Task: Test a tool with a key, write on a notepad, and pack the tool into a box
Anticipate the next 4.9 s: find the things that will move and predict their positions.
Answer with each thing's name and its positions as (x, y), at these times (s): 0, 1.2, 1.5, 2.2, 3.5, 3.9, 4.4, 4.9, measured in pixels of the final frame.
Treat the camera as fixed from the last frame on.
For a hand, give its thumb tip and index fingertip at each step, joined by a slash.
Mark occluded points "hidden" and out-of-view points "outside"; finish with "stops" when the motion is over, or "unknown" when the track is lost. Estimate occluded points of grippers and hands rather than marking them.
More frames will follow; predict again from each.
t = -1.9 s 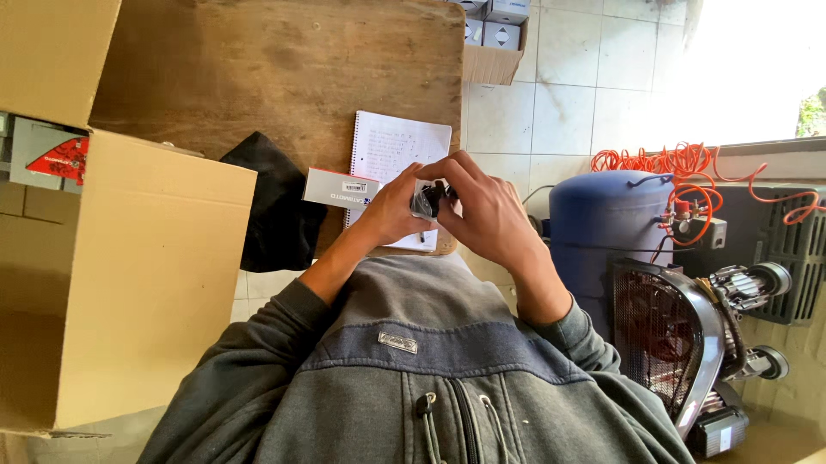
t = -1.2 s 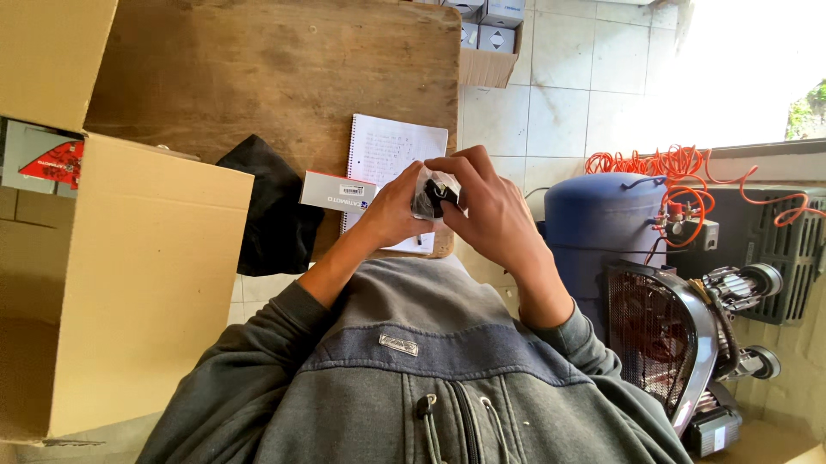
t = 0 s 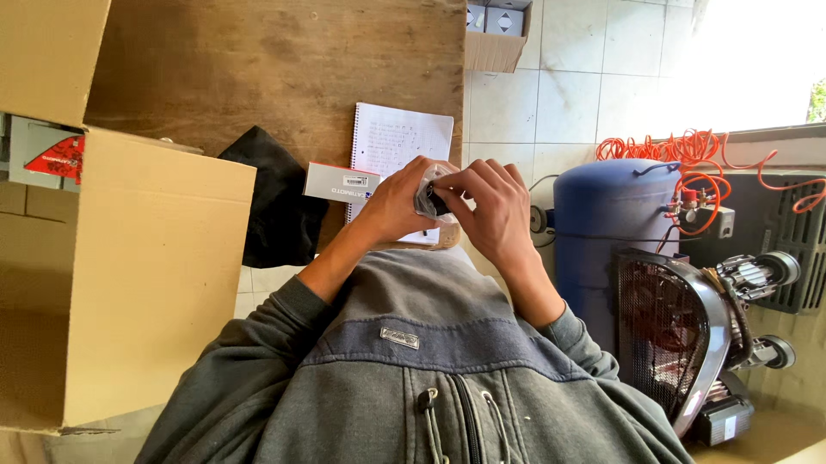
black tool in clear plastic bag: (434, 196) (435, 198) (434, 198) (433, 193) (471, 167) (409, 187) (414, 185) (441, 168)
small red and gray Catimoto box: (342, 184) (342, 184) (342, 184) (342, 184) (414, 196) (403, 215) stops
left hand: (444, 226)/(448, 175) (440, 227)/(446, 187) (436, 227)/(444, 188) (438, 220)/(435, 180) (381, 215)/(397, 187) (380, 217)/(380, 194) (387, 216)/(394, 211) (380, 209)/(411, 194)
right hand: (440, 187)/(442, 182) (435, 203)/(438, 200) (431, 212)/(439, 206) (400, 219)/(433, 158) (516, 151)/(501, 146) (441, 152)/(419, 154) (450, 161)/(441, 162) (465, 146)/(436, 151)

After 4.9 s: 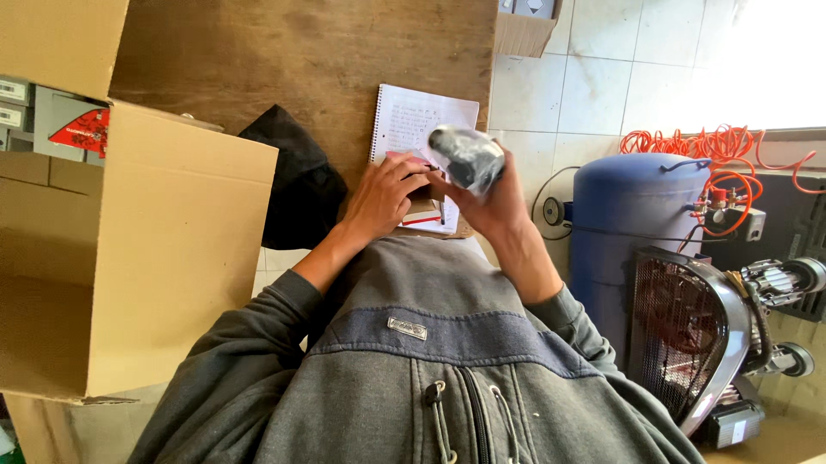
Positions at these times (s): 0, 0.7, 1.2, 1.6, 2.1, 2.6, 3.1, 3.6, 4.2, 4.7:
black tool in clear plastic bag: (466, 157) (442, 172) (413, 176) (409, 167) (410, 164) (414, 160) (414, 165) (414, 167) (408, 168) (407, 162)
small red and gray Catimoto box: (421, 202) (414, 189) (415, 205) (410, 196) (409, 196) (410, 196) (409, 198) (407, 195) (407, 187) (404, 177)
left hand: (399, 196)/(432, 182) (408, 192)/(407, 153) (415, 199)/(414, 156) (408, 187)/(404, 151) (414, 189)/(408, 147) (404, 177)/(402, 130) (419, 187)/(408, 143) (408, 185)/(405, 150) (401, 188)/(402, 155) (409, 185)/(396, 140)
right hand: (492, 135)/(461, 138) (467, 155)/(469, 161) (409, 175)/(425, 160) (403, 185)/(411, 146) (425, 182)/(418, 144) (433, 183)/(432, 144) (426, 185)/(429, 152) (421, 183)/(437, 159) (411, 174)/(421, 160) (407, 173)/(416, 157)

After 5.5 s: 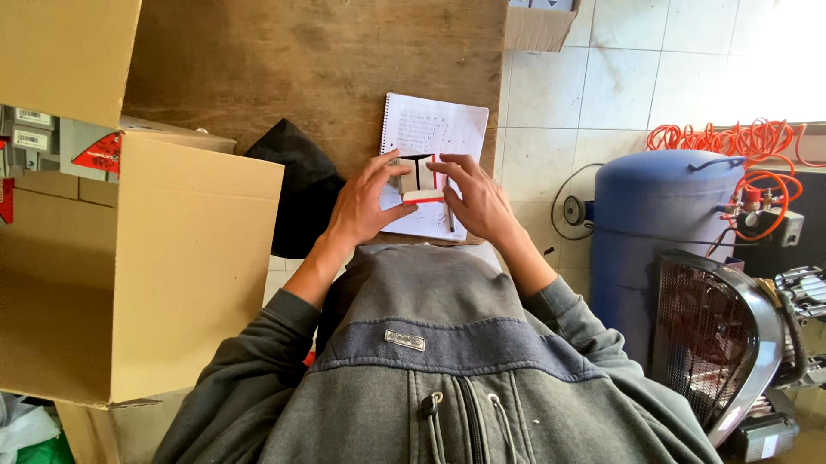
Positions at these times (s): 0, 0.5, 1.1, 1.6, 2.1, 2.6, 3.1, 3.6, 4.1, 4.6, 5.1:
small red and gray Catimoto box: (418, 180) (415, 179) (415, 180) (415, 178) (411, 172) (351, 274) (317, 344) (189, 427) (27, 429) outside outside
left hand: (417, 208)/(409, 170) (417, 188)/(414, 159) (419, 212)/(419, 156) (398, 208)/(382, 152) (368, 197)/(356, 148) (331, 327)/(305, 296) (250, 445)/(292, 394) outside/(156, 457) outside outside outside
right hand: (447, 192)/(430, 167) (427, 180)/(425, 160) (428, 170)/(427, 160) (450, 176)/(451, 144) (439, 215)/(449, 142) (412, 290)/(376, 213) (372, 326)/(353, 273) (240, 432)/(206, 386) (83, 428)/(5, 372) outside outside

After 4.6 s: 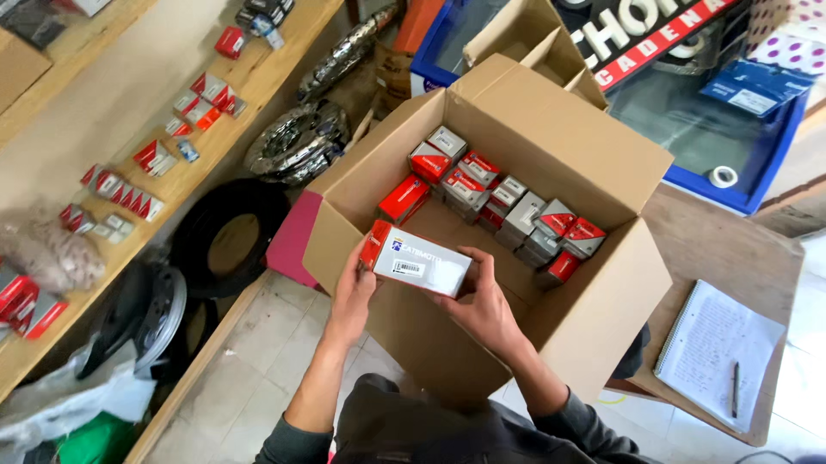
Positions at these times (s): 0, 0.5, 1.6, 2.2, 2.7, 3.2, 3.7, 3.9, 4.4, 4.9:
small red and gray Catimoto box: (416, 260) (428, 229) (415, 216) (407, 202) (403, 189) stops
left hand: (378, 268)/(374, 233) (414, 236)/(420, 200) (384, 169)/(392, 140) (389, 169)/(394, 156) (400, 176)/(421, 150) (398, 186)/(409, 173) (414, 293)/(441, 299) (434, 344)/(459, 350) outside outside
right hand: (435, 301)/(459, 250) (422, 271)/(461, 262) (411, 215)/(422, 238) (402, 209)/(422, 211) (448, 194)/(446, 188) (416, 191)/(405, 198) (447, 277)/(433, 313) (472, 329)/(437, 330) outside outside

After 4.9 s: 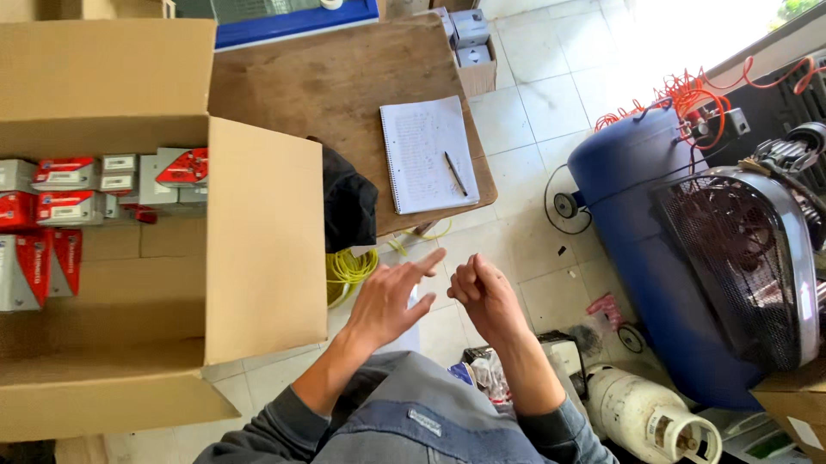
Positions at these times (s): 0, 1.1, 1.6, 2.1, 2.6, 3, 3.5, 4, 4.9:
black pen: (456, 174) (454, 174) (460, 158) (479, 149) (460, 158) (460, 159) (487, 143) (488, 152) (459, 132)
left hand: (434, 295)/(443, 254) (431, 180)/(423, 183) (419, 179)/(409, 182) (423, 185)/(412, 187) (423, 172)/(419, 186) (426, 174)/(419, 187) (423, 171)/(421, 183) (425, 164)/(422, 176) (423, 164)/(420, 176)
right hand: (479, 256)/(471, 282) (446, 182)/(458, 181) (468, 174)/(458, 166) (462, 153)/(473, 162) (456, 154)/(460, 168) (453, 158)/(462, 170) (487, 140)/(489, 154) (478, 161)/(491, 162) (453, 137)/(458, 138)

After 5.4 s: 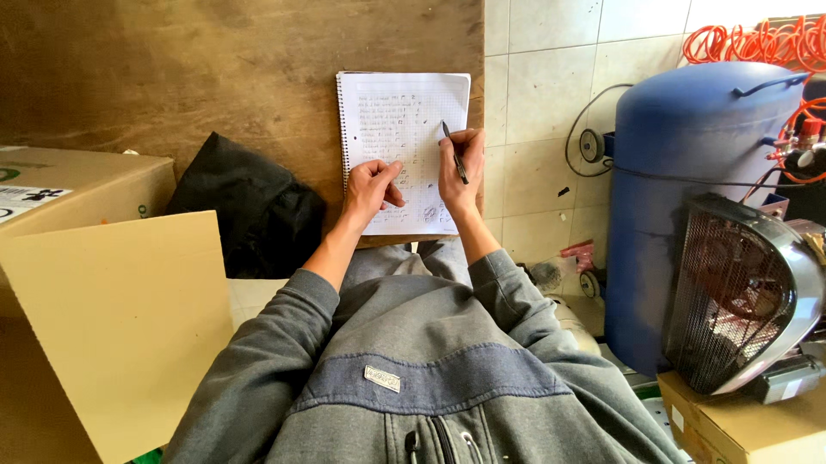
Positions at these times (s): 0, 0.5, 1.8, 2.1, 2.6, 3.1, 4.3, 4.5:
black pen: (454, 152) (455, 154) (453, 156) (463, 166) (409, 161) (376, 154) (376, 154) hidden
left hand: (403, 166)/(394, 182) (403, 168)/(394, 183) (402, 168)/(394, 183) (400, 164)/(395, 179) (409, 161)/(400, 164) (364, 274)/(362, 273) outside/(198, 463) outside/(179, 459)
right hand: (449, 138)/(456, 138) (449, 140)/(456, 141) (448, 141)/(457, 142) (456, 147)/(466, 138) (426, 150)/(424, 113) (407, 163)/(395, 141) (274, 403)/(262, 384) (226, 423)/(215, 407)

